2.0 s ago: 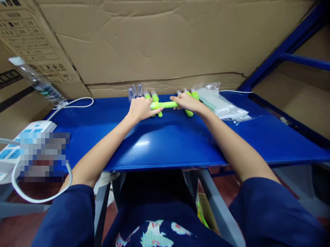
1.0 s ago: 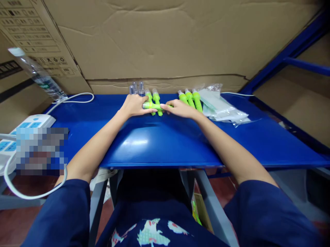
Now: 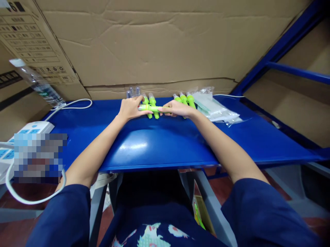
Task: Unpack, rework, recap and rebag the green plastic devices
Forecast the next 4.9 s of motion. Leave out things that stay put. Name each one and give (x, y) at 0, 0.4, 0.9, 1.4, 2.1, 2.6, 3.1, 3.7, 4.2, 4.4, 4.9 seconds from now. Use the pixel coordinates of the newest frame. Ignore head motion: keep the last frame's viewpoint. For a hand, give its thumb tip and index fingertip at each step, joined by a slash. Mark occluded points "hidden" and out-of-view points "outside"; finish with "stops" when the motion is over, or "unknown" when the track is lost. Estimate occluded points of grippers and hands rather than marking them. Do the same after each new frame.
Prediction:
green plastic device: (155, 109) (173, 93) (164, 103) (163, 108) stops
green plastic device: (177, 99) (177, 99) (177, 99) (179, 105) (156, 104) (158, 104) (156, 107) (153, 105) stops
clear plastic cap: (141, 108) (160, 79) (158, 95) stops
clear plastic cap: (128, 94) (128, 94) (129, 95) (131, 103) (139, 104) (147, 105) (146, 107) (138, 105) (136, 105) (137, 106) (139, 105)
left hand: (153, 110)/(143, 101) (132, 100)/(131, 95) (131, 103)/(133, 99) (129, 106)/(131, 101) (142, 109)/(140, 102) (149, 110)/(149, 100) (154, 111)/(147, 104) (147, 109)/(138, 104) (145, 110)/(134, 105) (145, 110)/(137, 103) (145, 106)/(136, 105)
right hand: (155, 107)/(162, 117) (170, 98)/(172, 104) (160, 108)/(166, 114) (176, 107)/(180, 101) (162, 107)/(156, 100) (159, 107)/(156, 100) (158, 105)/(157, 100) (159, 103)/(161, 108) (158, 105)/(161, 107) (159, 102)/(163, 108) (161, 105)/(160, 103)

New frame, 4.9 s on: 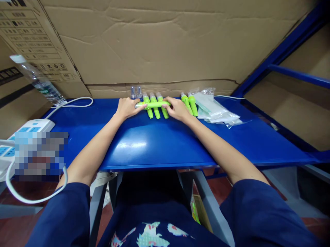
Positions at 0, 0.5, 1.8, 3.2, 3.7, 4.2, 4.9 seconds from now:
green plastic device: (155, 104) (154, 106) (171, 91) (173, 108) stops
green plastic device: (187, 104) (187, 104) (187, 104) (190, 105) (187, 105) (183, 109) (176, 95)
clear plastic cap: (140, 105) (139, 107) (149, 90) (167, 95) stops
clear plastic cap: (133, 92) (133, 92) (133, 92) (133, 92) (132, 94) (131, 105) (140, 98)
left hand: (146, 106)/(137, 104) (146, 110)/(137, 106) (147, 101)/(138, 81) (136, 101)/(134, 92) (129, 102)/(133, 91) (127, 103)/(132, 99) (139, 101)/(140, 93)
right hand: (162, 105)/(161, 103) (159, 103)/(162, 104) (174, 96)/(174, 91) (183, 99)/(187, 99) (179, 108)/(185, 102) (178, 108)/(183, 98) (175, 100)/(168, 86)

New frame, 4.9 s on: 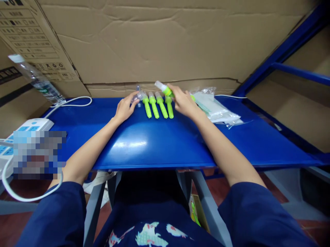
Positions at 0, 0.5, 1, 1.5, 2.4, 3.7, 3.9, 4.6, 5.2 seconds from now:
green plastic device: (171, 95) (163, 100) (162, 108) (154, 102) (152, 102) (151, 102) (148, 106) (153, 106) (153, 109)
clear plastic cap: (138, 97) (148, 99) (150, 107) (136, 103) (135, 102) (135, 102) (134, 105) (138, 104) (148, 99)
left hand: (138, 100)/(139, 93) (149, 105)/(151, 95) (154, 112)/(152, 101) (147, 106)/(137, 104) (146, 108)/(135, 102) (145, 107)/(134, 105) (143, 109)/(133, 110) (144, 102)/(135, 109) (137, 100)/(133, 108)
right hand: (174, 99)/(167, 85) (164, 102)/(159, 98) (162, 105)/(165, 111) (162, 106)/(161, 101) (160, 103)/(162, 105) (158, 101)/(159, 101) (155, 109)/(157, 104) (155, 103)/(159, 107) (152, 105)/(165, 115)

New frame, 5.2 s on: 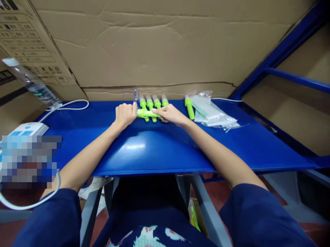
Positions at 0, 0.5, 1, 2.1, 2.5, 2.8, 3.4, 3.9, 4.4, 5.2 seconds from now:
green plastic device: (150, 114) (169, 106) (173, 109) (171, 116) stops
green plastic device: (190, 108) (190, 108) (190, 108) (186, 105) (154, 100) (150, 107) (146, 114) (145, 119) (144, 116) (145, 119)
clear plastic cap: (145, 103) (154, 98) (169, 101) stops
clear plastic cap: (136, 95) (136, 95) (136, 94) (124, 96) (132, 98) (135, 104) (145, 109) (146, 113) hidden hidden
left hand: (135, 103)/(131, 112) (133, 92)/(130, 90) (137, 98)/(133, 94) (124, 90)/(122, 89) (127, 94)/(125, 98) (138, 100)/(134, 100) (150, 114)/(148, 104) (155, 118)/(146, 110) (135, 102)/(131, 112) (136, 100)/(134, 109)
right hand: (149, 108)/(162, 119) (173, 101)/(178, 113) (176, 112)/(176, 123) (184, 104)/(189, 100) (161, 100)/(157, 91) (156, 108)/(154, 98) (156, 113)/(155, 106) (152, 115)/(155, 113) (153, 111)/(154, 117) (149, 111)/(155, 121)

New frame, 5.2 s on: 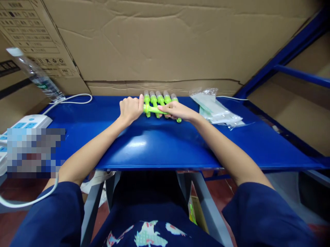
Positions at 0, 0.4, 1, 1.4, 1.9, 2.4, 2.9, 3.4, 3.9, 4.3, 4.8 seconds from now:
green plastic device: (154, 110) (152, 110) (179, 98) (218, 100) (201, 100) (164, 90) (174, 75) (156, 99) (148, 124) (148, 122) (146, 129)
clear plastic cap: hidden hidden (164, 94) (208, 94) (191, 79) (166, 59) (192, 42) (164, 77) (151, 101) (147, 98) (148, 106)
clear plastic bag with white insert: (216, 108) (216, 108) (216, 108) (210, 105) (181, 102) (153, 121) (150, 126) (148, 131) (145, 129) (146, 125) (143, 129)
left hand: (141, 95)/(137, 104) (139, 96)/(136, 106) (160, 77)/(157, 77) (161, 86)/(157, 92) (165, 90)/(165, 95) (157, 105)/(156, 99) (159, 112)/(160, 102) (161, 107)/(162, 104) (158, 105)/(158, 105) (155, 99)/(154, 97) (154, 97)/(152, 97)
right hand: (154, 106)/(158, 117) (151, 112)/(156, 116) (176, 103)/(177, 101) (205, 105)/(221, 104) (181, 104)/(187, 100) (164, 68)/(161, 74) (176, 56)/(178, 57) (161, 78)/(164, 85) (153, 87)/(152, 94) (148, 98)/(152, 104) (148, 103)/(154, 108)

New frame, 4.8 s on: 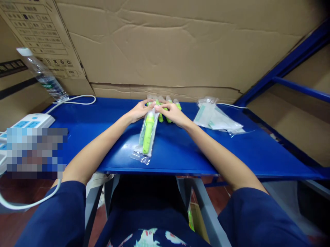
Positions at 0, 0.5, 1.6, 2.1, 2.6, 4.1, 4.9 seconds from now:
green plastic device: (178, 106) (178, 106) (178, 106) (178, 106) (178, 106) (173, 78) (154, 117)
green plastic device: (148, 132) (150, 131) (150, 132) (138, 118) (135, 110) (133, 103) (133, 103)
clear plastic cap: (176, 101) (176, 101) (176, 101) (176, 101) (176, 101) (186, 56) (158, 99)
clear plastic cap: (152, 110) (152, 109) (154, 111) (133, 103) (132, 97) stops
clear plastic bag with white insert: (147, 132) (149, 131) (149, 133) (138, 120) (136, 111) (133, 102) (133, 102)
clear plastic bag with white insert: (219, 117) (219, 117) (219, 117) (207, 113) (197, 104) (154, 126) (148, 131)
left hand: (158, 101)/(155, 101) (159, 100)/(155, 101) (153, 102)/(155, 104) (135, 102)/(132, 95) (132, 93)/(127, 88) (160, 112)/(157, 108) (162, 110)/(158, 106)
right hand: (152, 107)/(158, 112) (153, 109)/(157, 110) (161, 109)/(161, 111) (203, 108)/(215, 104) (194, 100)/(202, 94) (170, 67)/(173, 65) (155, 94)/(157, 98)

